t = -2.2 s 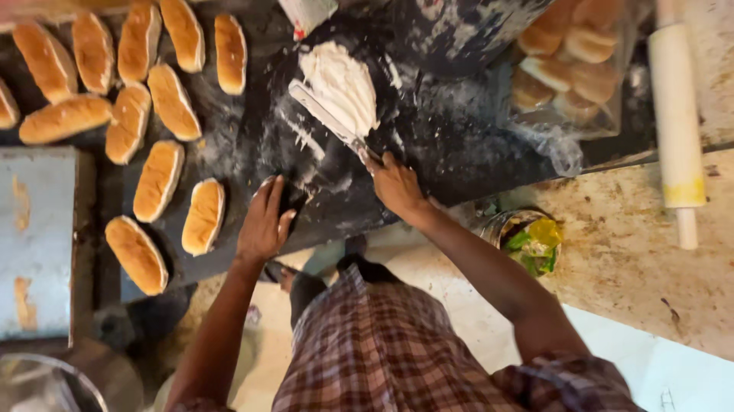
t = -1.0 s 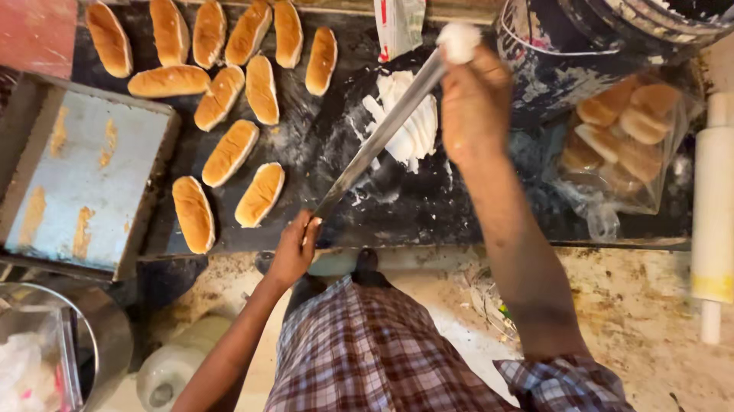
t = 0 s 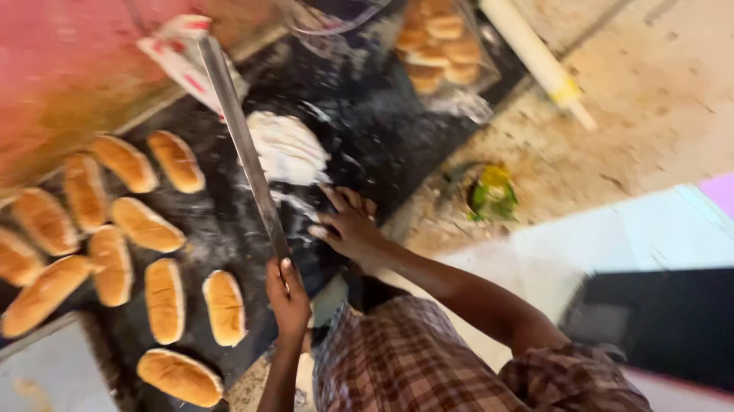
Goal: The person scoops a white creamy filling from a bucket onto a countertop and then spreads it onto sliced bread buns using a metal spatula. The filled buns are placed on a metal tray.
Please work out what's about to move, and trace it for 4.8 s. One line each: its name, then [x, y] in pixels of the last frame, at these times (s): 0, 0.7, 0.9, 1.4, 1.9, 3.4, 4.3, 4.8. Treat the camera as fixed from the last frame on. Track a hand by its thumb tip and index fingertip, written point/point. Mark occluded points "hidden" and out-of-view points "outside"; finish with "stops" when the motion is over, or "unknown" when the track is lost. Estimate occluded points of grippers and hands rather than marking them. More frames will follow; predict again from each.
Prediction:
long metal spatula: [259, 189] [536, 89] [517, 73] [473, 80] [468, 78] [490, 74] [492, 97] [450, 170]
left hand: [290, 262]/[295, 257] [475, 132]/[476, 113] [460, 108]/[466, 94] [446, 120]/[448, 116] [446, 118]/[445, 103] [442, 116]/[444, 103] [475, 117]/[473, 112] [455, 145]/[460, 135]
right hand: [316, 230]/[320, 214] [514, 120]/[523, 122] [500, 113]/[503, 108] [474, 110]/[474, 94] [468, 111]/[465, 96] [467, 89]/[471, 74] [501, 128]/[501, 115] [468, 202]/[464, 190]

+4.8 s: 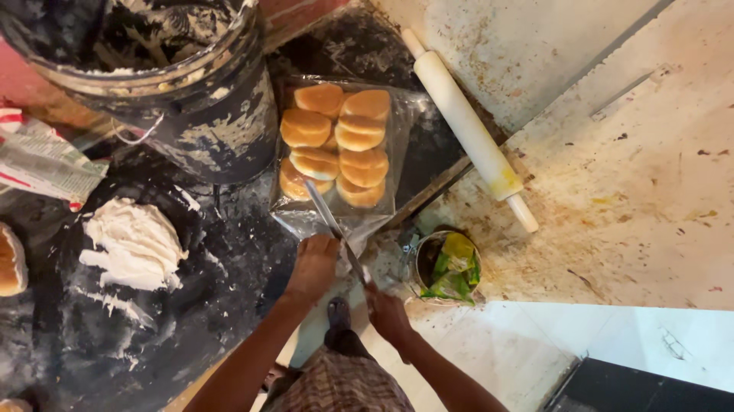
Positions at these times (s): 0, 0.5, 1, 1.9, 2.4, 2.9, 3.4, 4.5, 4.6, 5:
long metal spatula: [356, 265] [358, 305] [353, 322] [291, 274] [347, 237] [366, 196] [405, 212] [388, 228] [386, 224] [383, 216]
small metal tray of buns: [337, 149] [337, 149] [337, 149] [337, 149] [337, 149] [337, 149] [337, 149] [322, 178] [322, 178] [326, 181]
clear plastic bag: [339, 162] [340, 181] [335, 187] [328, 206] [329, 205] [332, 203] [335, 203] [333, 195] [334, 196] [344, 184]
left hand: [331, 258]/[339, 246] [318, 274]/[326, 261] [313, 275]/[321, 262] [293, 301]/[295, 288] [286, 301]/[280, 292] [254, 291]/[255, 289] [292, 283]/[280, 261] [307, 243]/[302, 250] [315, 243]/[311, 250] [359, 232]/[359, 235]
right hand: [372, 305]/[367, 291] [366, 333]/[367, 317] [354, 360]/[357, 335] [299, 318]/[301, 300] [317, 276]/[345, 257] [368, 242]/[368, 235] [386, 249]/[392, 240] [384, 245]/[385, 233] [382, 240]/[386, 228] [386, 230]/[393, 215]

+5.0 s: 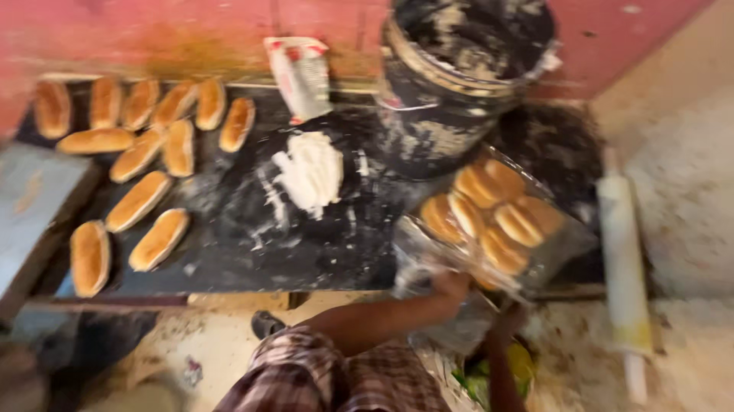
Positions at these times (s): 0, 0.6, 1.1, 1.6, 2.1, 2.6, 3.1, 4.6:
long metal spatula: [504, 285] [508, 273] [509, 323] [536, 316] [551, 341] [572, 315] [569, 319] [578, 384]
small metal tray of buns: [491, 223] [473, 225] [484, 245] [493, 236] [500, 226] [481, 227] [490, 228] [520, 296]
clear plastic bag: [487, 235] [473, 234] [485, 251] [492, 247] [498, 238] [490, 237] [490, 242] [513, 266]
left hand: [470, 281]/[465, 283] [423, 245]/[423, 243] [414, 257]/[406, 260] [416, 236]/[425, 239] [448, 239]/[432, 227] [428, 248]/[427, 250] [436, 234]/[424, 235] [469, 234]/[476, 219]
right hand: [500, 298]/[514, 291] [501, 301]/[511, 293] [509, 317]/[514, 311] [512, 337]/[520, 330] [503, 333]/[507, 329] [535, 319]/[535, 318] [531, 326]/[527, 332] [548, 366]/[541, 371]

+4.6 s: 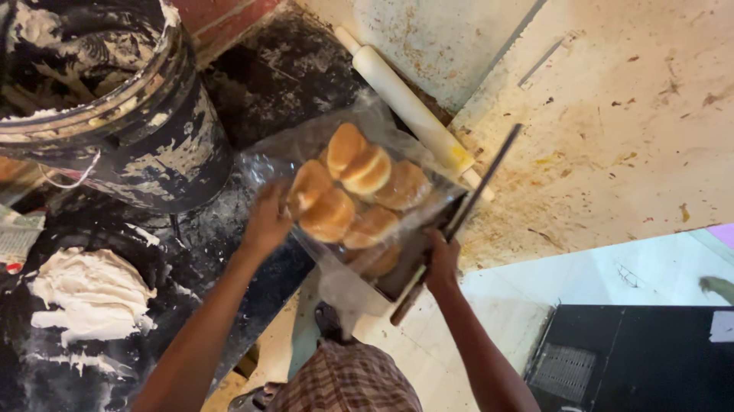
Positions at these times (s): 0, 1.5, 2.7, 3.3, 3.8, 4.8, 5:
long metal spatula: [455, 223] [425, 210] [394, 238] [159, 325] outside outside outside
small metal tray of buns: [367, 212] [334, 191] [314, 180] stops
clear plastic bag: [344, 195] [269, 63] stops
round sliced bun: [329, 215] [329, 215] [289, 221] outside outside outside outside
left hand: [292, 204]/[287, 184] [221, 293]/[205, 268] [289, 229]/[274, 207] outside outside outside outside
right hand: [431, 232]/[431, 238] [387, 231]/[385, 234] [383, 256]/[377, 269] [154, 385]/[149, 355] outside outside outside

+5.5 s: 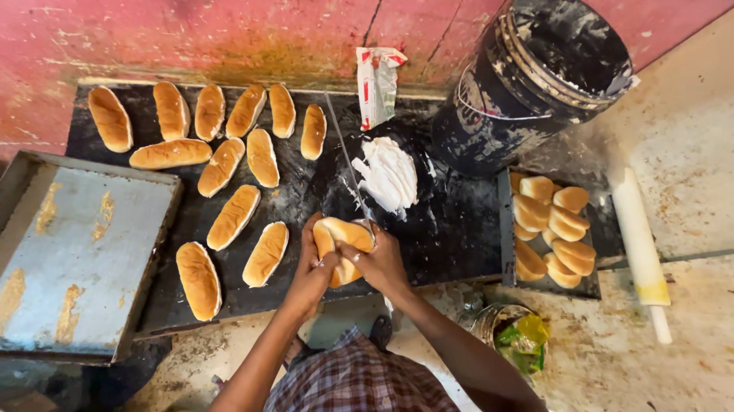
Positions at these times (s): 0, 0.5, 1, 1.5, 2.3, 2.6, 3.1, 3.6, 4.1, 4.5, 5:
long metal spatula: [361, 204] [374, 232] [418, 245] [449, 245] [446, 246] [440, 278] [440, 269] [478, 240] [478, 282] [460, 277] [451, 250]
round sliced bun: [342, 248] [340, 250] [322, 259] [321, 253] [324, 248] [323, 245] [345, 243] [356, 242] [335, 233] [355, 249] [337, 267]
left hand: [335, 257]/[320, 215] [329, 253]/[326, 224] [318, 251]/[318, 239] [324, 241]/[321, 233] [332, 237]/[327, 227] [332, 235]/[327, 226] [356, 237]/[351, 222] [359, 232]/[359, 222] [326, 225]/[333, 211] [347, 232]/[357, 228] [340, 248]/[342, 243]
right hand: [339, 246]/[346, 232] [346, 265]/[368, 218] [417, 257]/[406, 245] [452, 262]/[454, 235] [449, 261]/[443, 243] [440, 279]/[437, 265] [440, 281]/[418, 251] [468, 244]/[438, 235] [473, 293]/[462, 278] [459, 288]/[455, 272] [450, 261]/[445, 237]

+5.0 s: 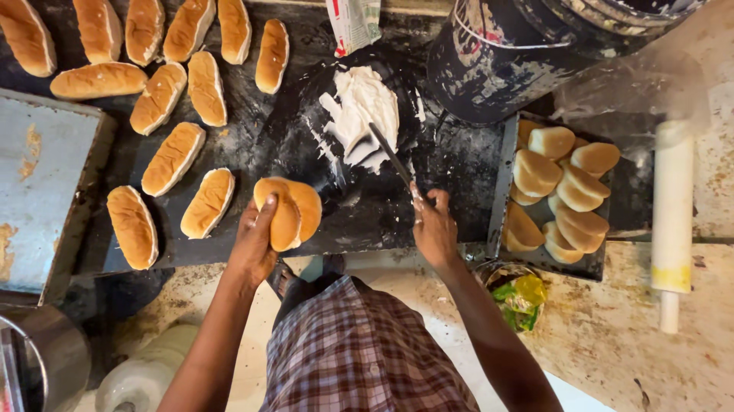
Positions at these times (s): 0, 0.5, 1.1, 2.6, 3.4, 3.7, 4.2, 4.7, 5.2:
long metal spatula: [421, 200] [430, 222] [429, 224] [346, 239] [424, 221] [409, 216] [400, 251] [424, 209] [386, 225]
round sliced bun: [288, 212] [275, 215] [282, 198] [231, 209] [292, 218] [289, 215] [254, 184] [240, 175] [269, 195]
left hand: [269, 196]/[279, 188] [257, 207]/[265, 191] [251, 185]/[269, 177] [202, 199]/[239, 171] [280, 218]/[306, 185] [276, 209]/[299, 183] [236, 165]/[249, 161] [223, 166]/[239, 154] [241, 182]/[264, 170]
right hand: [419, 213]/[414, 185] [418, 221]/[414, 215] [417, 221]/[406, 200] [331, 242]/[329, 213] [412, 231]/[399, 202] [403, 229]/[382, 206] [397, 254]/[364, 227] [401, 199]/[389, 169] [372, 230]/[365, 212]

